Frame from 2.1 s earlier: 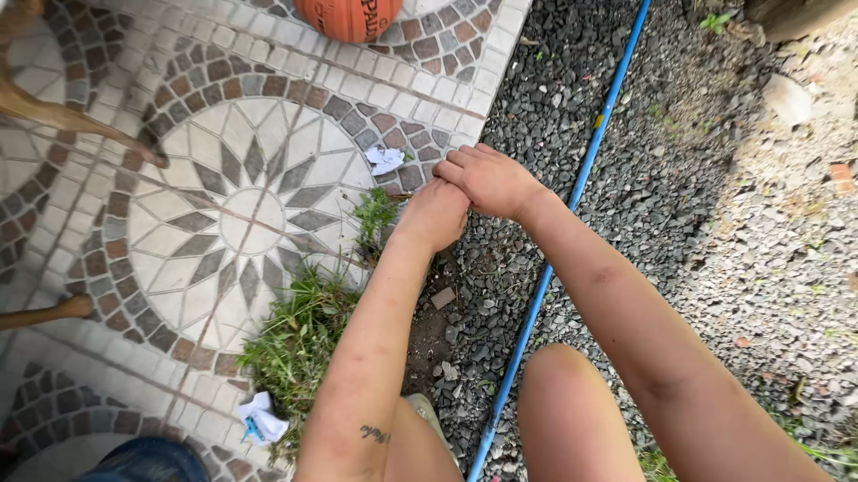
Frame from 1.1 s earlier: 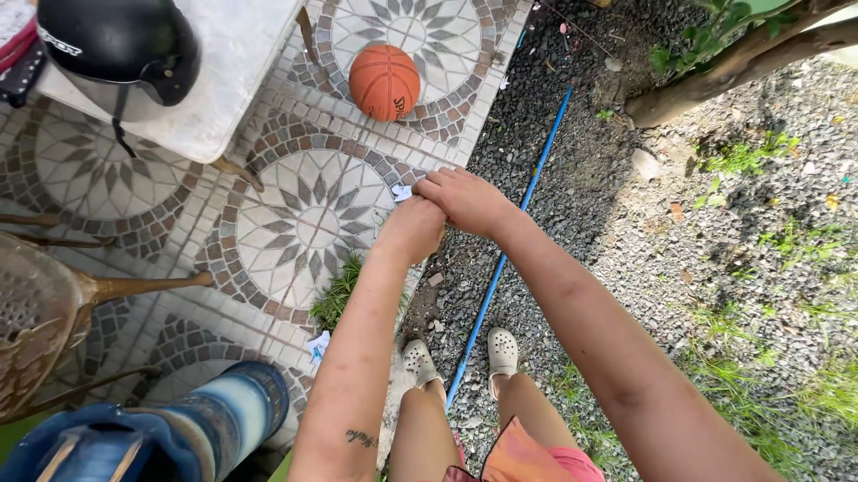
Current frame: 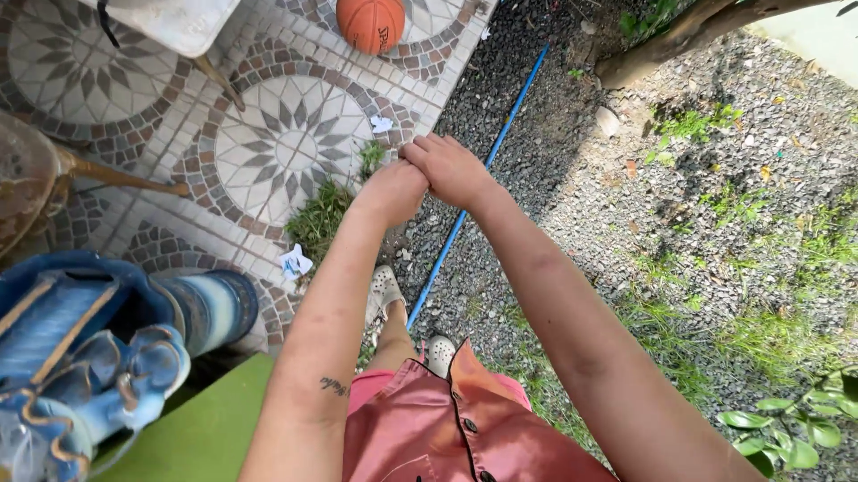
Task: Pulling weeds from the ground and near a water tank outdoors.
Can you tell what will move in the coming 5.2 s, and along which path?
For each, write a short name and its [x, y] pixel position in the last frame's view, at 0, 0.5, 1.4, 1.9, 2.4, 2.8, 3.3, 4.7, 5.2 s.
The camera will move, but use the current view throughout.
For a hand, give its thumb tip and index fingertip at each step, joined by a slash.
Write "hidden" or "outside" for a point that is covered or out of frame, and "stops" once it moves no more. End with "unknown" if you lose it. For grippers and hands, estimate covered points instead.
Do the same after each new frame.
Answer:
left hand: [414, 192]/[421, 190] [431, 271]/[442, 269] [421, 389]/[430, 384] [408, 453]/[421, 446] outside outside outside [376, 424]/[373, 412] [361, 408]/[357, 397]
right hand: [424, 181]/[406, 157] [446, 259]/[421, 241] [434, 381]/[411, 369] [424, 451]/[402, 439] outside outside outside [420, 420]/[414, 411] [406, 398]/[398, 387]

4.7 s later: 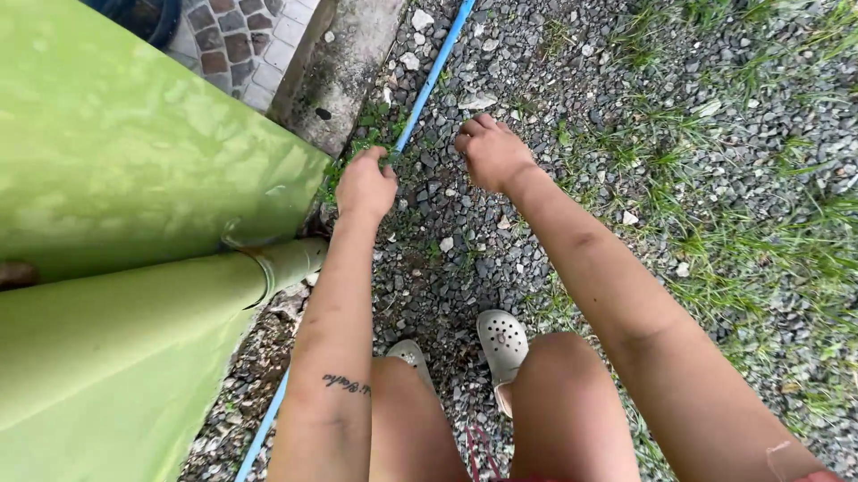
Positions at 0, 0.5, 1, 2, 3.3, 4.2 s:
bunch of leafy green weeds: [367, 151] [367, 151] [367, 151] [334, 191] stops
left hand: [387, 169]/[382, 152] [362, 174]/[355, 158] [342, 205]/[343, 177] [344, 209]/[343, 196] [327, 212]/[325, 201] [330, 216]/[330, 205]
right hand: [473, 162]/[461, 149] [442, 156]/[428, 140] [417, 178]/[404, 159] [353, 220]/[347, 192] [374, 208]/[366, 206] [359, 210]/[353, 199]

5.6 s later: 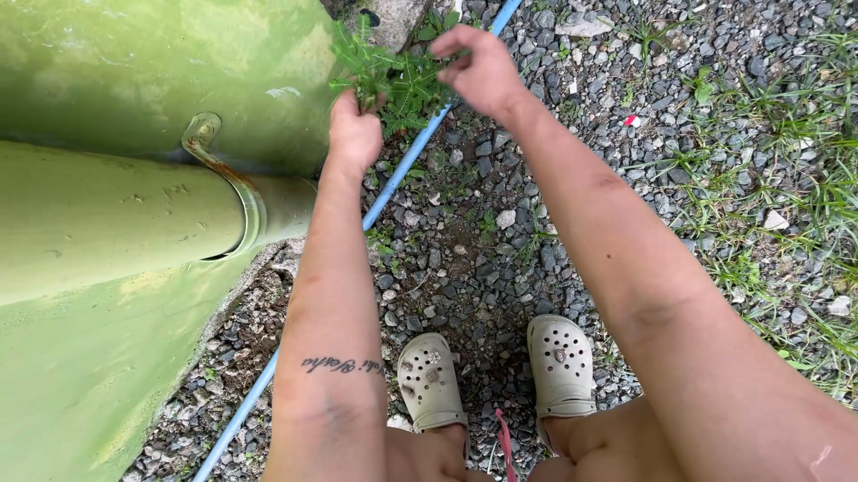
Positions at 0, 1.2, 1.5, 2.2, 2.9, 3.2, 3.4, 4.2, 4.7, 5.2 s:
bunch of leafy green weeds: [362, 64] [368, 94] [371, 96] [371, 94] [373, 103] [372, 108] [373, 106] [377, 108] [375, 103] [370, 108]
feathery-leaved weed sprig: [413, 86] [413, 86] [413, 86] [413, 86] [410, 98] [427, 99] [426, 97] [456, 75] [420, 116] [430, 102]
left hand: [370, 111]/[375, 95] [386, 110]/[385, 105] [390, 112]/[393, 108] [388, 116]/[389, 107] [389, 116]/[388, 116] [388, 124]/[382, 126] [389, 121]/[388, 115] [389, 128]/[383, 128] [390, 117]/[391, 112] [382, 123]/[383, 113]
right hand: [443, 77]/[431, 52] [436, 127]/[441, 86] [449, 107]/[442, 98] [465, 68]/[467, 66] [432, 118]/[415, 78] [443, 108]/[430, 88] [444, 111]/[433, 85] [465, 67]/[450, 62] [433, 113]/[413, 105] [435, 104]/[424, 99]

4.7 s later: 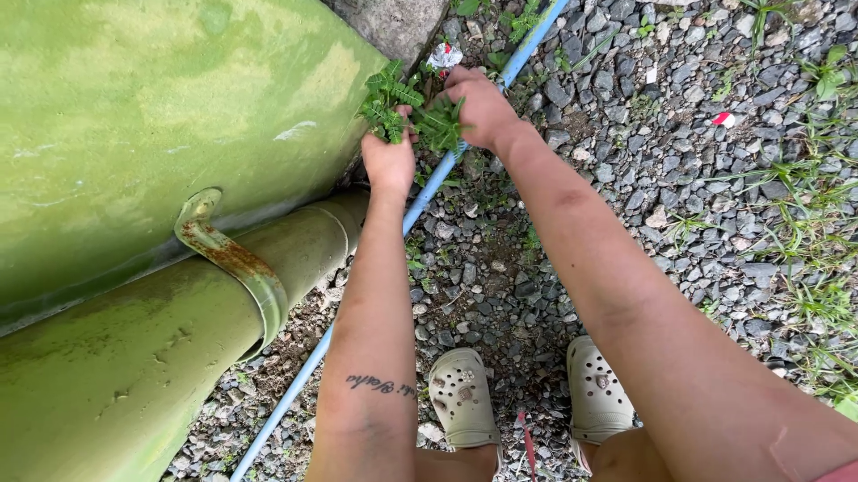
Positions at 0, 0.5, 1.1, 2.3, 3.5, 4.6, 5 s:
bunch of leafy green weeds: [389, 102] [382, 109] [386, 103] [391, 96] [474, 74] [423, 85] [425, 87]
feathery-leaved weed sprig: [444, 123] [456, 107] [449, 76] [494, 65] [515, 41] hidden hidden
left hand: [407, 119]/[409, 111] [397, 127]/[398, 114] [394, 124]/[393, 111] [415, 116]/[416, 111] [501, 97]/[489, 108] [441, 112]/[452, 114] [441, 111]/[454, 116]
right hand: [460, 115]/[435, 104] [462, 103]/[449, 96] [439, 87]/[429, 82] [492, 66]/[500, 70] [498, 114]/[494, 77] [520, 127]/[521, 107] [521, 117]/[525, 106]

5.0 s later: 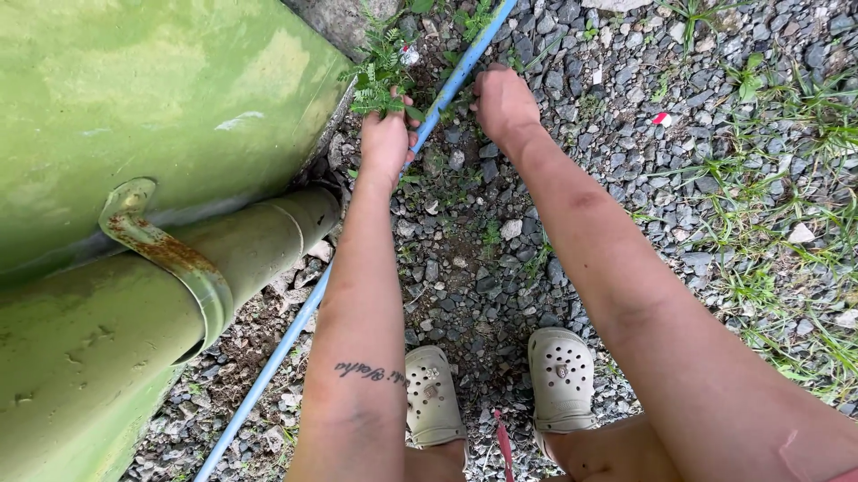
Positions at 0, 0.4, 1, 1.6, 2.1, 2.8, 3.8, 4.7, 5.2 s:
bunch of leafy green weeds: [381, 75] [378, 75] [378, 74] [374, 74] [393, 67] [396, 71] [382, 68] [383, 67] [402, 56]
left hand: [398, 99]/[411, 104] [396, 108]/[408, 106] [393, 112]/[405, 108] [392, 114]/[403, 107] [409, 104]/[422, 101] [432, 87]/[421, 99] [404, 87]/[407, 90] [408, 86]/[406, 87] [428, 80]/[429, 85]
right hand: [476, 107]/[480, 96] [482, 89]/[486, 89] [484, 106]/[489, 85] [484, 107]/[479, 92] [486, 90]/[500, 87] [437, 106]/[436, 109] [455, 80]/[464, 36] [497, 57]/[481, 39] [461, 73]/[452, 60]

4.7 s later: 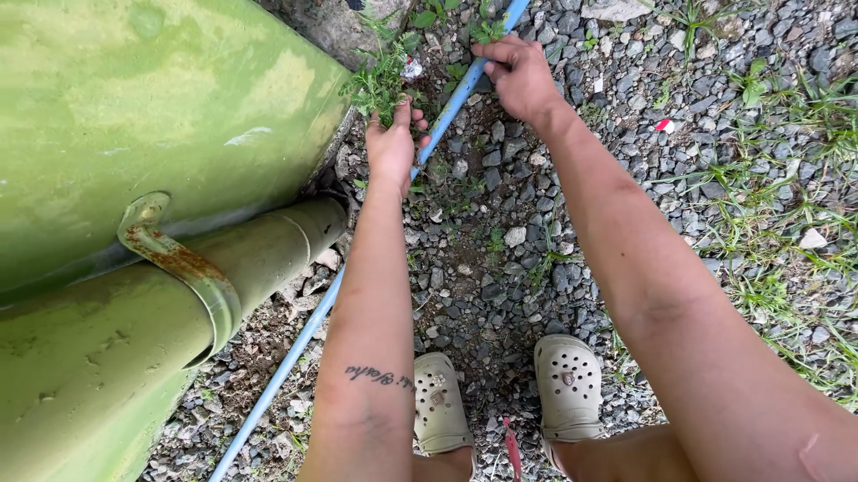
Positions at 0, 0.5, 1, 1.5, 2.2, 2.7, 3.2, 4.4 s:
bunch of leafy green weeds: [378, 80] [394, 70] [418, 65] [436, 45] outside [597, 12] [572, 57] [566, 57]
small grass tuft: hidden hidden hidden hidden [733, 14] [733, 14] [736, 4] outside
left hand: [403, 98]/[402, 99] [420, 92]/[422, 97] [437, 97]/[427, 110] [459, 87]/[470, 87] [599, 41]/[608, 35] [607, 56]/[612, 64] [580, 92]/[589, 94] [579, 92]/[586, 92]
right hand: [490, 68]/[474, 51] [451, 85]/[442, 73] [457, 99]/[446, 93] [539, 65]/[539, 45] [667, 38]/[681, 27] [696, 44]/[714, 39] [698, 15]/[719, 18] [688, 11]/[699, 18]

